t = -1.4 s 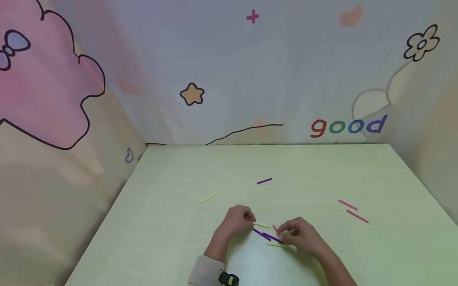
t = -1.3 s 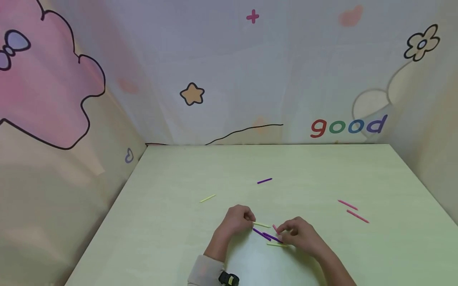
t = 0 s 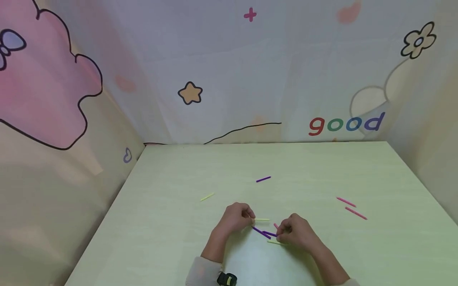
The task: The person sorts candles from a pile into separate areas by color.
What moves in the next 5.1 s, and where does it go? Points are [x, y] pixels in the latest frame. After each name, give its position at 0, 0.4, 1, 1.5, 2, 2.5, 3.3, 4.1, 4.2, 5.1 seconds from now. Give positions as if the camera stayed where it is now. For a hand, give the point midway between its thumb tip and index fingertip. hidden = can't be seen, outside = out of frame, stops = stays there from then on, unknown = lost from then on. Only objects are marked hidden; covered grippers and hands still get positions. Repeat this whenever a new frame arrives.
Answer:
yellow candle: [261, 219] [262, 220] [242, 211] [228, 204] [216, 199] [208, 201] stops
left hand: [254, 215] [253, 215] [235, 207] [224, 202] [213, 199] [206, 200] [205, 201] [220, 206] [223, 207] [250, 222]

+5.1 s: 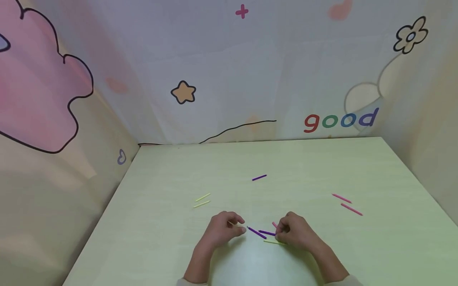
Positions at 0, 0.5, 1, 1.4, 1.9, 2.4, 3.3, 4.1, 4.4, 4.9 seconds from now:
purple candle: [268, 233] [269, 233] [270, 233] [270, 232] [268, 228] [269, 223] [277, 207] [271, 183] [272, 179] [272, 180]
left hand: [246, 221] [262, 235] [266, 237] [266, 236] [264, 236] [263, 236] [261, 237] [260, 233] stops
right hand: [277, 230] [277, 229] [276, 229] [277, 229] [277, 226] [278, 223] [285, 206] [278, 182] [279, 179] [279, 178]

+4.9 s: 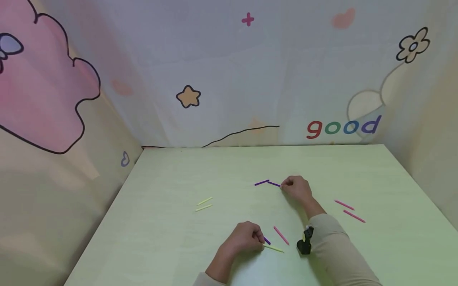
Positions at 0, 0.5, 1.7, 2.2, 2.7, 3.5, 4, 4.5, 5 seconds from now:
yellow candle: [273, 248] [273, 248] [273, 246] [273, 246] [272, 246] [273, 247] [272, 244] [268, 239] [248, 230]
left hand: [261, 238] [260, 238] [262, 237] [262, 237] [262, 238] [262, 237] [262, 235] [257, 232] [241, 224]
right hand: [282, 183] [281, 182] [278, 204] [281, 219] [282, 223] [286, 232] stops

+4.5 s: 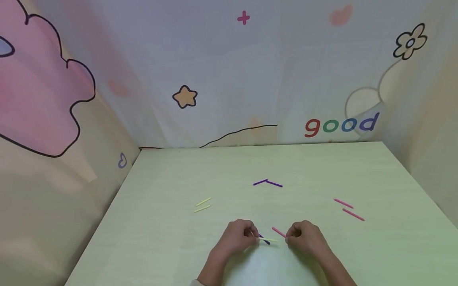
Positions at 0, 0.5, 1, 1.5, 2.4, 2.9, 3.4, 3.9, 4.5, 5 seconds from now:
yellow candle: [268, 239] [247, 230] [230, 224] [213, 218] [202, 210] stops
left hand: [256, 232] [240, 224] [224, 219] [209, 216] [197, 207] [197, 205] [197, 206] [207, 212] [223, 215] [238, 219]

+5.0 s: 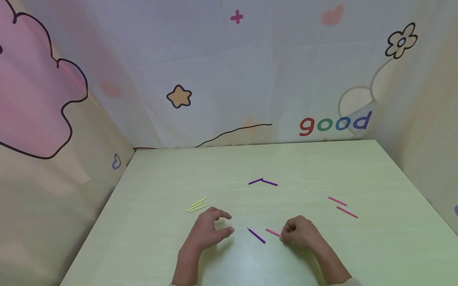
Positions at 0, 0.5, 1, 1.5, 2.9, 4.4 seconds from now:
pink candle: [273, 233] [273, 232] [274, 233] [274, 233] [280, 228] [341, 217]
left hand: [234, 218] [246, 221] [255, 228] [252, 228] stops
right hand: [282, 231] [281, 231] [281, 230] [281, 231] [287, 226] [344, 216]

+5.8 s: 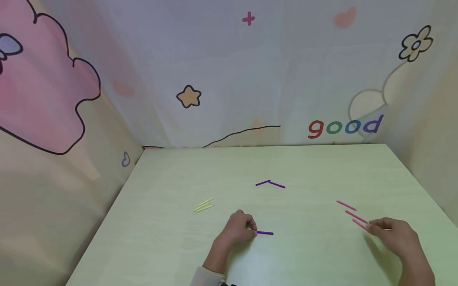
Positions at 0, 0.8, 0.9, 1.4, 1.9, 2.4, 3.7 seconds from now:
purple candle: [265, 233] [265, 234] [265, 233] [265, 233] [265, 233] [265, 233] [263, 209]
left hand: [255, 226] [256, 226] [256, 226] [256, 226] [255, 227] [255, 227] [255, 205]
right hand: [362, 217] [328, 216] [322, 216] [300, 219] [287, 220] [277, 228] [285, 211]

